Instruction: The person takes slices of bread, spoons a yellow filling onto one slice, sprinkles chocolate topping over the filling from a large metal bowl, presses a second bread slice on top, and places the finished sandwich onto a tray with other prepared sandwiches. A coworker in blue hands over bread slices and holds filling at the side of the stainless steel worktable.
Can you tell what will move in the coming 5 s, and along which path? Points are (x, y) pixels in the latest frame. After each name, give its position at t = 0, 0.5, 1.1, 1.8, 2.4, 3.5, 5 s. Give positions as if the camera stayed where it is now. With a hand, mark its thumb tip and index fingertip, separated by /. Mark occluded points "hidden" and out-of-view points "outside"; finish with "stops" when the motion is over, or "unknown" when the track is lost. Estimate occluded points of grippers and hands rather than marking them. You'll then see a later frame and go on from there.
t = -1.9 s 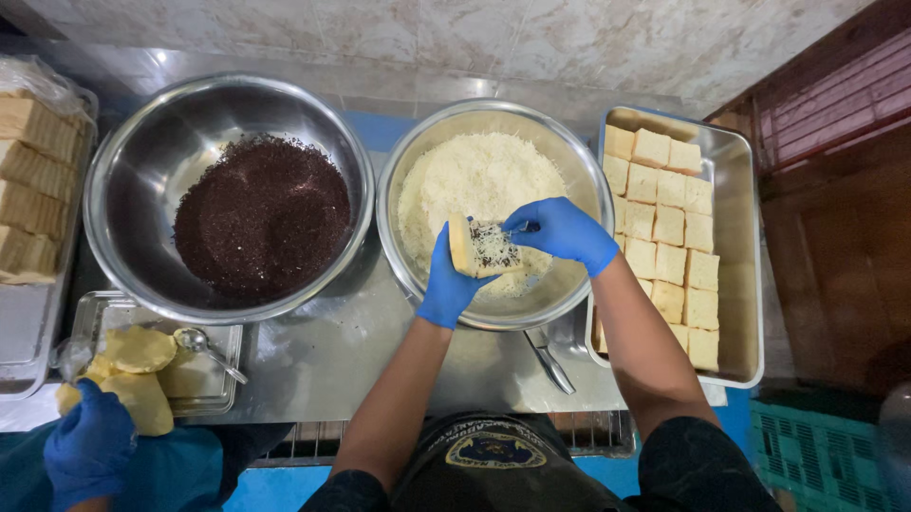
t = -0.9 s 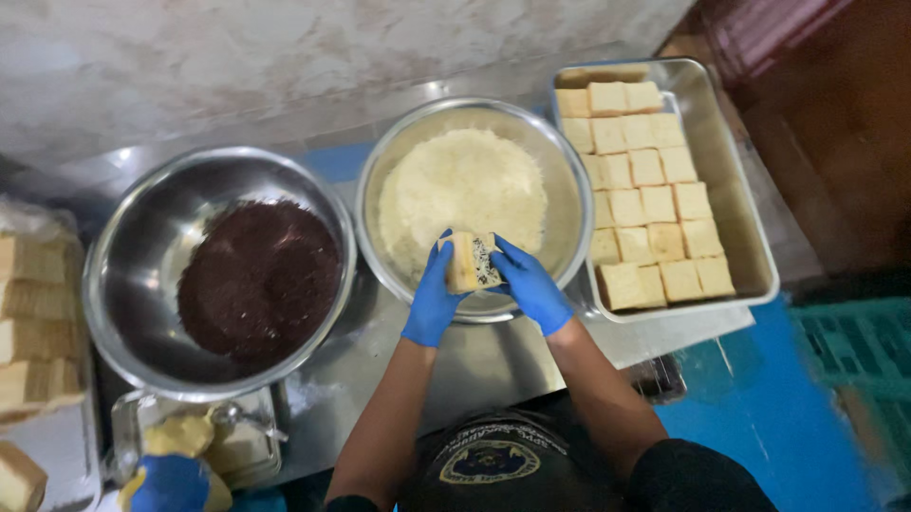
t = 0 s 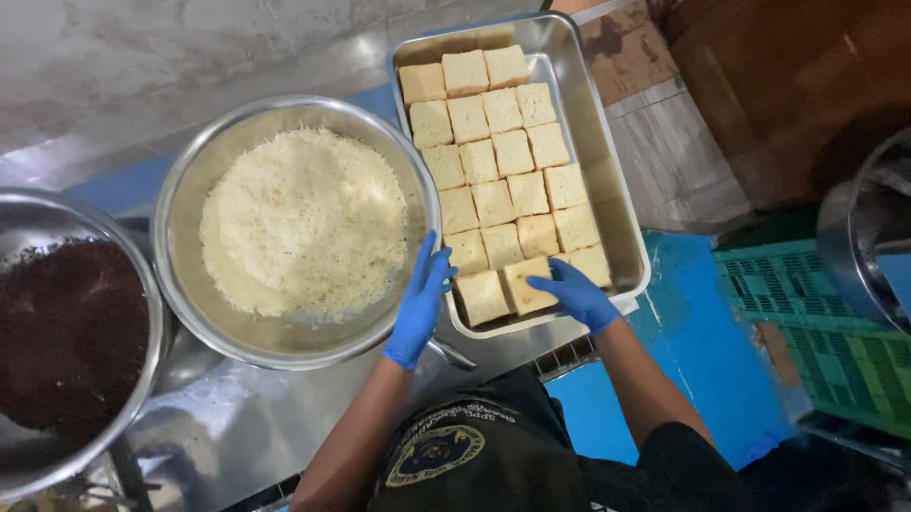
folded bread slice with toasted spots: (530, 284) (518, 290) (489, 292) stops
folded buttered bread slice: hidden hidden hidden outside (15, 442) (58, 397) (50, 371)
left hand: (442, 262)/(433, 235) (477, 274)/(472, 255) (352, 304)/(356, 285) outside outside outside/(22, 387) outside/(24, 352)
right hand: (529, 279)/(537, 261) (520, 284)/(526, 275) (509, 226)/(502, 225) outside (20, 402)/(3, 392) (60, 351)/(62, 347) (13, 359)/(8, 363)

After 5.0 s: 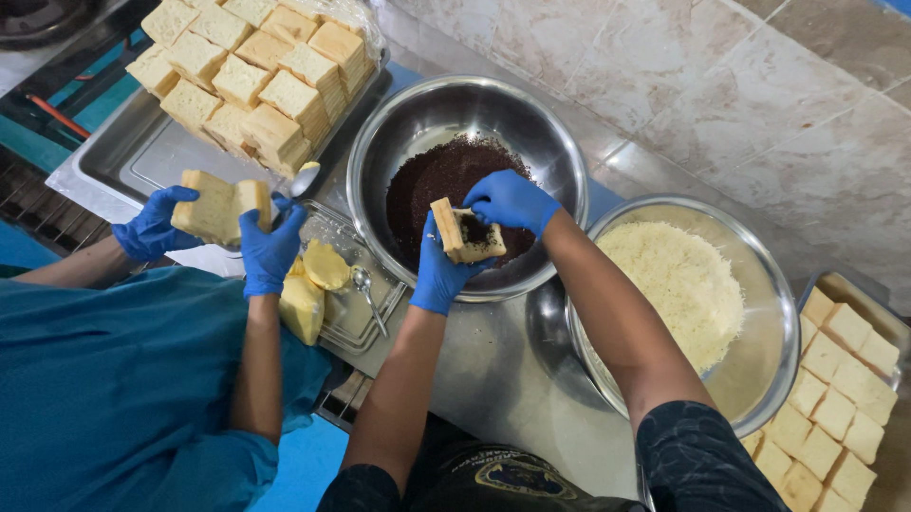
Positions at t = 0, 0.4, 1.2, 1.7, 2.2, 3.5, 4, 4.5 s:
folded buttered bread slice: (468, 232) (437, 226) (453, 224) (461, 225) (432, 222) (545, 268) (601, 298) (635, 327)
left hand: (428, 208)/(469, 207) (398, 207)/(438, 198) (416, 199)/(459, 195) (424, 199)/(465, 199) (449, 227)/(424, 190) (531, 255)/(549, 244) (576, 270)/(604, 272) (613, 293)/(637, 296)
right hand: (479, 212)/(465, 207) (481, 222)/(470, 214) (472, 231)/(466, 222) (470, 199)/(459, 192) (545, 236)/(543, 199) (607, 377)/(607, 359) (635, 378)/(635, 369) (670, 325)/(670, 312)

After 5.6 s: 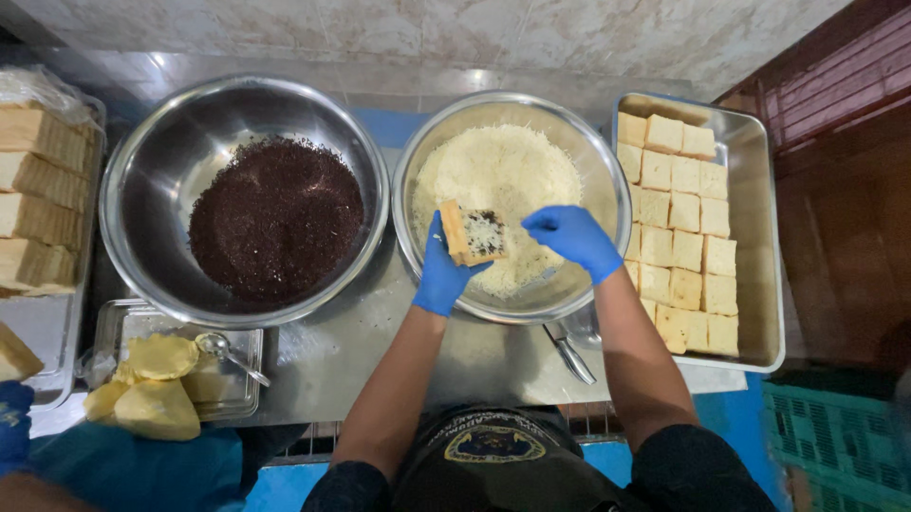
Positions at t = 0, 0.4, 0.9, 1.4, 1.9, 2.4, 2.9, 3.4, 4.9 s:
folded buttered bread slice: (474, 235) (463, 232) (477, 238) (475, 240) (520, 252) (719, 325) (686, 335) (687, 328) hidden
folded buttered bread slice: (14, 356) (14, 356) (14, 356) (14, 356) (14, 356) (14, 356) (14, 356) (14, 356) (241, 271)
left hand: (434, 215)/(464, 205) (424, 214)/(448, 201) (443, 224)/(460, 210) (438, 223)/(463, 212) (512, 242)/(499, 219) (613, 287)/(603, 262) (577, 261)/(562, 240) (351, 279)/(368, 253) (228, 272)/(224, 247)
right hand: (528, 234)/(521, 223) (495, 289)/(489, 287) (505, 230)/(501, 218) (516, 228)/(515, 222) (550, 241)/(529, 234) (710, 325)/(702, 311) (682, 332)/(675, 331) (657, 253)/(663, 232) (287, 256)/(287, 248)

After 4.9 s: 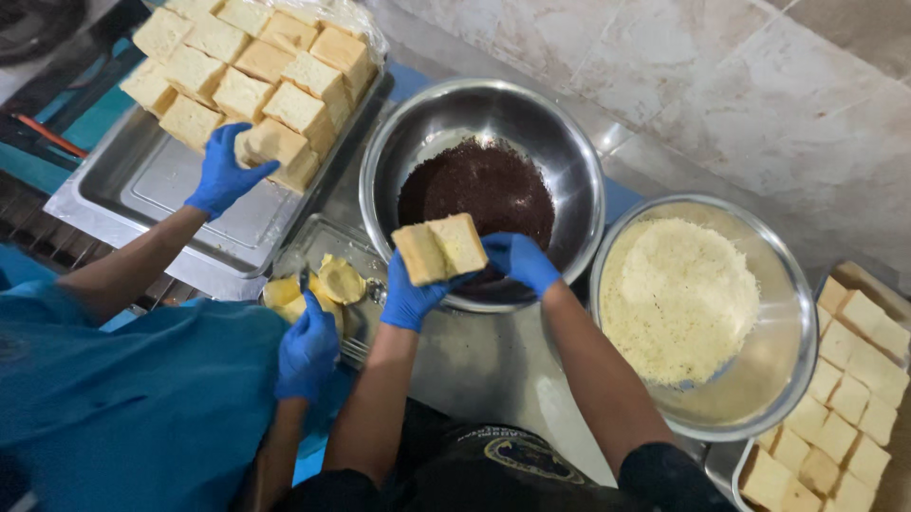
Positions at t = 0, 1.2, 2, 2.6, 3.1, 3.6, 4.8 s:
folded buttered bread slice: (440, 249) (465, 235) (467, 232) (439, 226) (452, 233) (469, 237) (445, 230)
left hand: (440, 248)/(438, 223) (438, 208)/(474, 204) (443, 208)/(474, 202) (412, 199)/(437, 191) (427, 213)/(449, 205) (442, 210)/(468, 208) (454, 246)/(437, 217)
right hand: (477, 253)/(474, 245) (494, 215)/(488, 209) (486, 221)/(470, 215) (467, 285)/(461, 268) (494, 233)/(486, 226) (476, 220)/(463, 209) (514, 250)/(506, 214)

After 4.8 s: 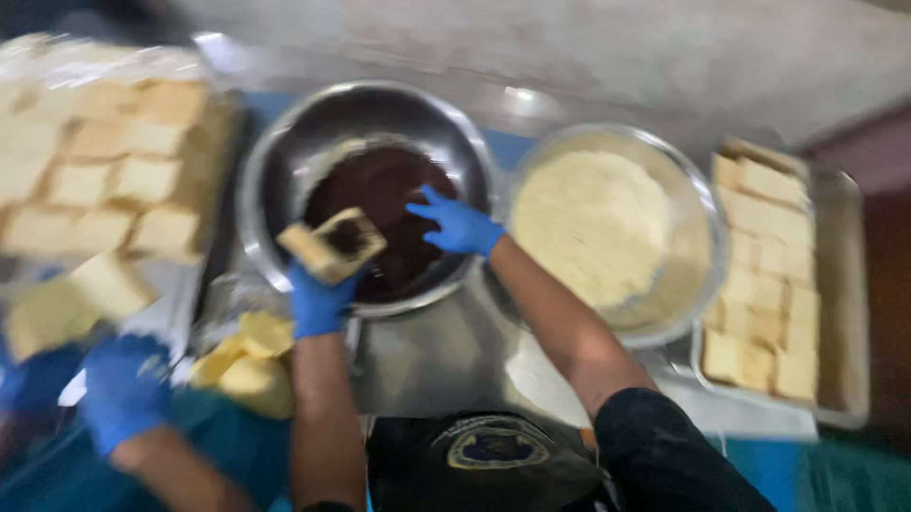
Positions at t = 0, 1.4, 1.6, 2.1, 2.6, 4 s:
folded buttered bread slice: (333, 245) (398, 243) (414, 242) (527, 242) (576, 238) (568, 239)
left hand: (368, 254)/(341, 232) (361, 233)/(382, 216) (380, 231)/(402, 217) (493, 222)/(520, 214) (548, 219)/(574, 216) (537, 220)/(561, 216)
right hand: (425, 237)/(404, 206) (556, 307)/(555, 287) (555, 310)/(552, 292) (618, 249)/(609, 237) (602, 228)/(598, 216) (603, 227)/(591, 214)

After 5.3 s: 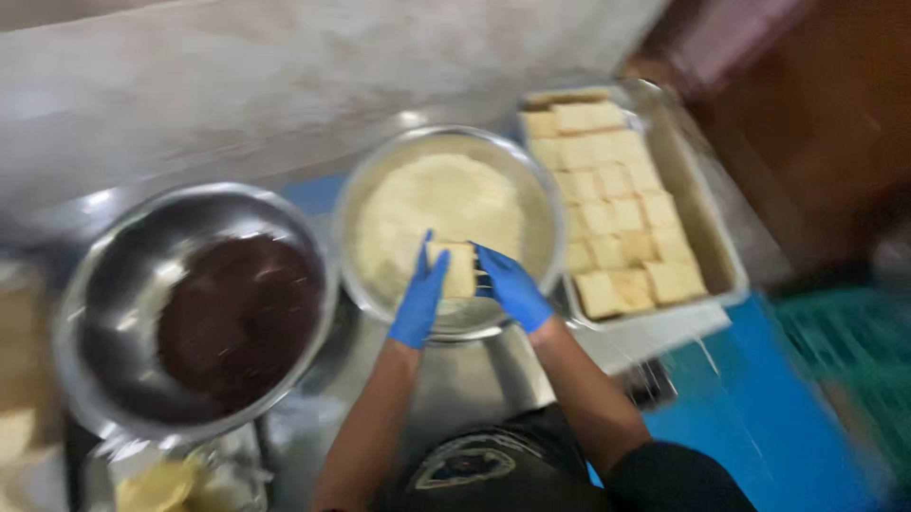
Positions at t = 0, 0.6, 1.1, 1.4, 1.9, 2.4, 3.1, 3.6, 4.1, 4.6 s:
folded buttered bread slice: (454, 270) (688, 267) (677, 290) (680, 290) hidden hidden hidden hidden hidden hidden
split buttered bread slice: outside outside outside outside outside outside (76, 476) (160, 418) (162, 415) (136, 417)
left hand: (443, 254)/(429, 231) (563, 248)/(549, 229) (562, 247)/(548, 232) (532, 249)/(519, 234) (318, 337)/(329, 313) (185, 452)/(210, 413) outside (135, 438)/(167, 394) (159, 425)/(181, 381) (203, 391)/(178, 375)
right hand: (482, 252)/(466, 247) (698, 265)/(688, 252) (683, 279)/(672, 279) (679, 279)/(679, 266) (561, 228)/(553, 216) (389, 289)/(384, 279) (186, 407)/(171, 386) (234, 341)/(221, 335) (272, 369)/(262, 365) (271, 359)/(267, 356)

